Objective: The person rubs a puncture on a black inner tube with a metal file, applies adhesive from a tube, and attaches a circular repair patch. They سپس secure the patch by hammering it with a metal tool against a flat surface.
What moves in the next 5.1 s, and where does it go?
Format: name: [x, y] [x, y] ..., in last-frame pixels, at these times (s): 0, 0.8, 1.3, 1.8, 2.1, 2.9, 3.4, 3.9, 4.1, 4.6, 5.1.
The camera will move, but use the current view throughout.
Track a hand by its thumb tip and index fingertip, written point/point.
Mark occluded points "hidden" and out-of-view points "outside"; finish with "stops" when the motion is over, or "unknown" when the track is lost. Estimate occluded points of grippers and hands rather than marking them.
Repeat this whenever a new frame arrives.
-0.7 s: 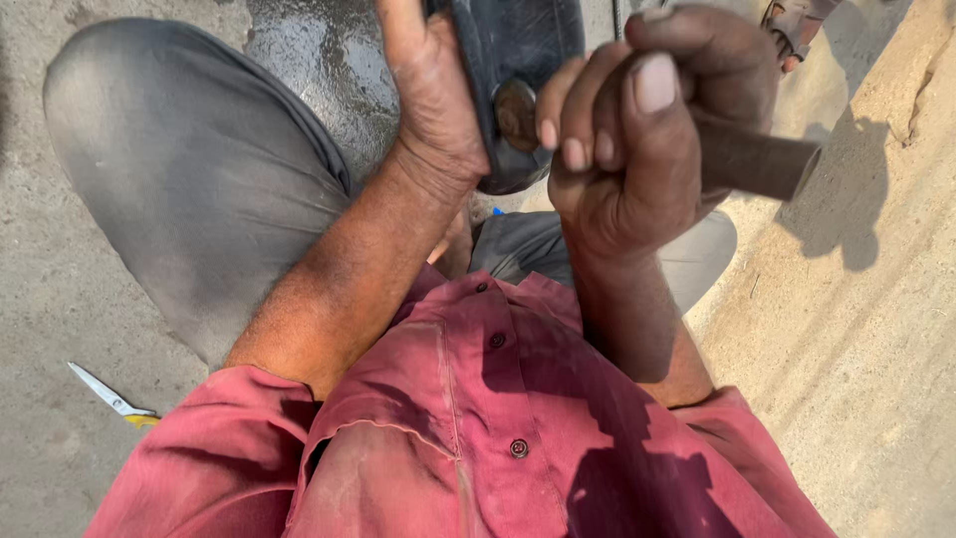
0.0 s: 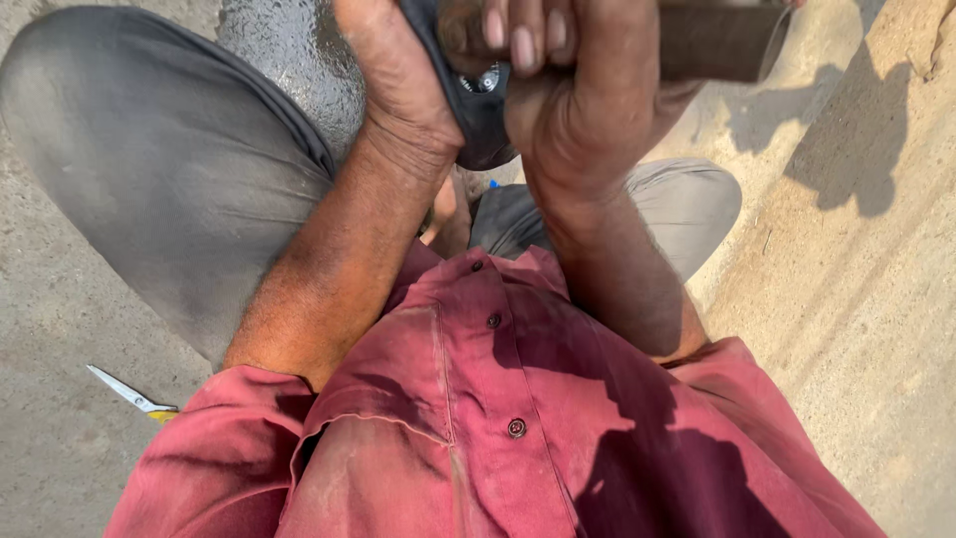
black rubber inner tube: [466, 75] [475, 78] [467, 53] [465, 67] [489, 90] outside outside outside outside outside outside
metal hammer with pipe handle: [620, 37] [654, 55] [652, 127] [619, 125] [612, 125] hidden hidden hidden hidden hidden hidden
left hand: outside outside outside outside outside/[449, 7] [567, 21]/outside [576, 62]/outside [581, 76]/outside [582, 77]/[585, 1] [575, 73]/[586, 12] [577, 69]/[583, 5]
right hand: [598, 21]/[578, 21] [629, 38]/[618, 29] [649, 15]/[634, 21] unknown

